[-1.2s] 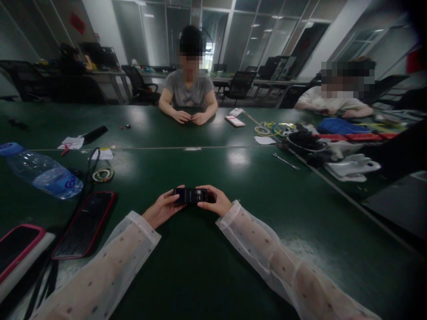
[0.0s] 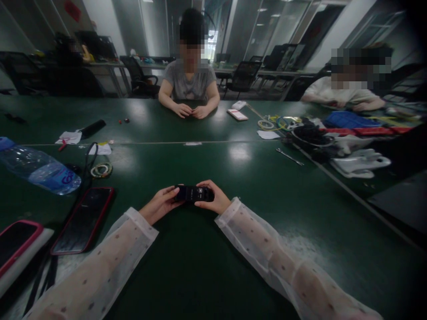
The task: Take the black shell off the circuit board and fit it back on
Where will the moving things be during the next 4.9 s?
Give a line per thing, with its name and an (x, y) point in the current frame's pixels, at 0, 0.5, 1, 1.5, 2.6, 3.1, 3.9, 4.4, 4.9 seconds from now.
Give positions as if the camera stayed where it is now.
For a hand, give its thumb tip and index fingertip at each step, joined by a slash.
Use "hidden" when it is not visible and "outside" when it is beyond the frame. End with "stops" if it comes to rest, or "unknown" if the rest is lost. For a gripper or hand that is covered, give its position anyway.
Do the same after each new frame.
black plastic shell: (192, 193) (194, 192) (192, 192) (196, 184) (211, 174) (210, 177) (191, 188) (191, 186) (188, 193)
left hand: (179, 190)/(183, 186) (176, 187)/(183, 186) (172, 187)/(180, 188) (175, 198)/(182, 187) (180, 201)/(178, 189) (179, 200)/(175, 185) (176, 201)/(175, 188) (177, 201)/(173, 183) (180, 204)/(174, 181)
right hand: (196, 206)/(199, 187) (195, 204)/(197, 187) (196, 201)/(197, 184) (200, 193)/(204, 180) (213, 181)/(219, 170) (211, 183)/(219, 171) (197, 196)/(200, 178) (197, 197)/(199, 176) (197, 201)/(196, 185)

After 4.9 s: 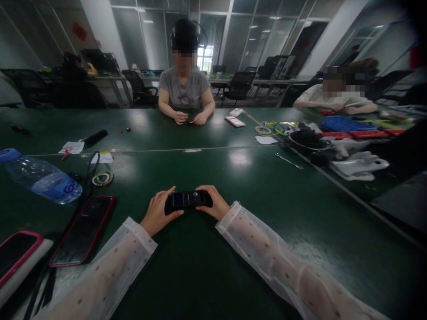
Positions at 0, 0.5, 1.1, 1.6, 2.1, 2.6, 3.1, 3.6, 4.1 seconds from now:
black plastic shell: (189, 199) (189, 200) (189, 200) (189, 199) (190, 200) (190, 197) (191, 195) (209, 176) (210, 182)
right hand: (198, 208)/(197, 191) (199, 210)/(196, 192) (199, 210)/(196, 193) (199, 209)/(197, 192) (198, 208)/(197, 193) (197, 208)/(197, 189) (198, 206)/(199, 190) (211, 187)/(220, 177) (210, 190)/(218, 178)

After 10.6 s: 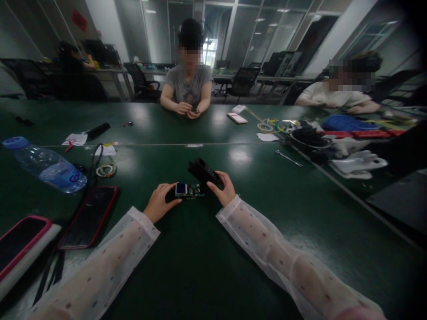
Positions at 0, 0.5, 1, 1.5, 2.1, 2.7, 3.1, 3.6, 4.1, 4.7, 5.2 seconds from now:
black plastic shell: (206, 174) (212, 175) (211, 176) (197, 180) (195, 183) (191, 190) (191, 190) (191, 190) (191, 190) (191, 189) (195, 185)
right hand: (208, 183)/(215, 173) (211, 182)/(220, 174) (211, 182)/(219, 173) (203, 191)/(208, 175) (201, 193)/(205, 176) (196, 202)/(196, 180) (197, 200)/(199, 179) (197, 200)/(197, 181) (197, 200)/(198, 181) (198, 198)/(200, 182) (199, 194)/(204, 179)

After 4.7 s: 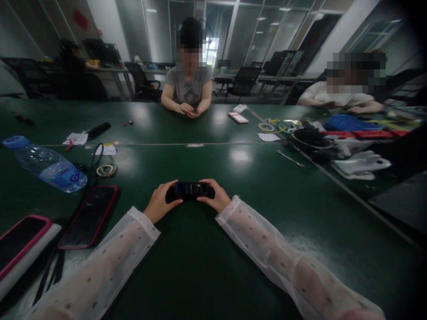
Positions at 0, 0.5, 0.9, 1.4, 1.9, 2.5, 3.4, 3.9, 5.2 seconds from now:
black plastic shell: (191, 189) (195, 185) (215, 172) (213, 176) (212, 176) (211, 176) (196, 185) (192, 190) (192, 189)
right hand: (198, 198)/(201, 182) (200, 194)/(204, 179) (215, 179)/(225, 172) (213, 183)/(223, 172) (212, 183)/(222, 172) (212, 183)/(220, 173) (202, 193)/(205, 178) (198, 200)/(199, 182) (198, 200)/(199, 179)

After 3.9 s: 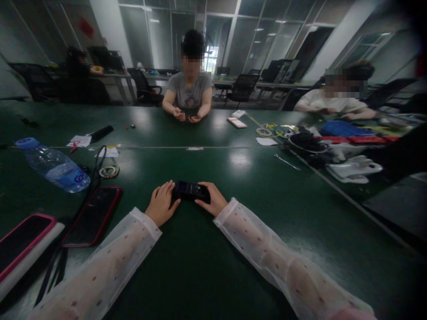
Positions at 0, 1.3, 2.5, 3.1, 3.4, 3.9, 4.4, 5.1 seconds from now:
black plastic shell: (191, 191) (192, 191) (191, 190) (207, 176) (206, 177) (206, 179) (205, 180) (193, 188)
right hand: (197, 202)/(198, 184) (198, 201)/(199, 181) (196, 200)/(198, 183) (208, 186)/(218, 173) (207, 185)/(216, 174) (207, 186)/(216, 174) (206, 186)/(214, 176) (198, 196)/(201, 180)

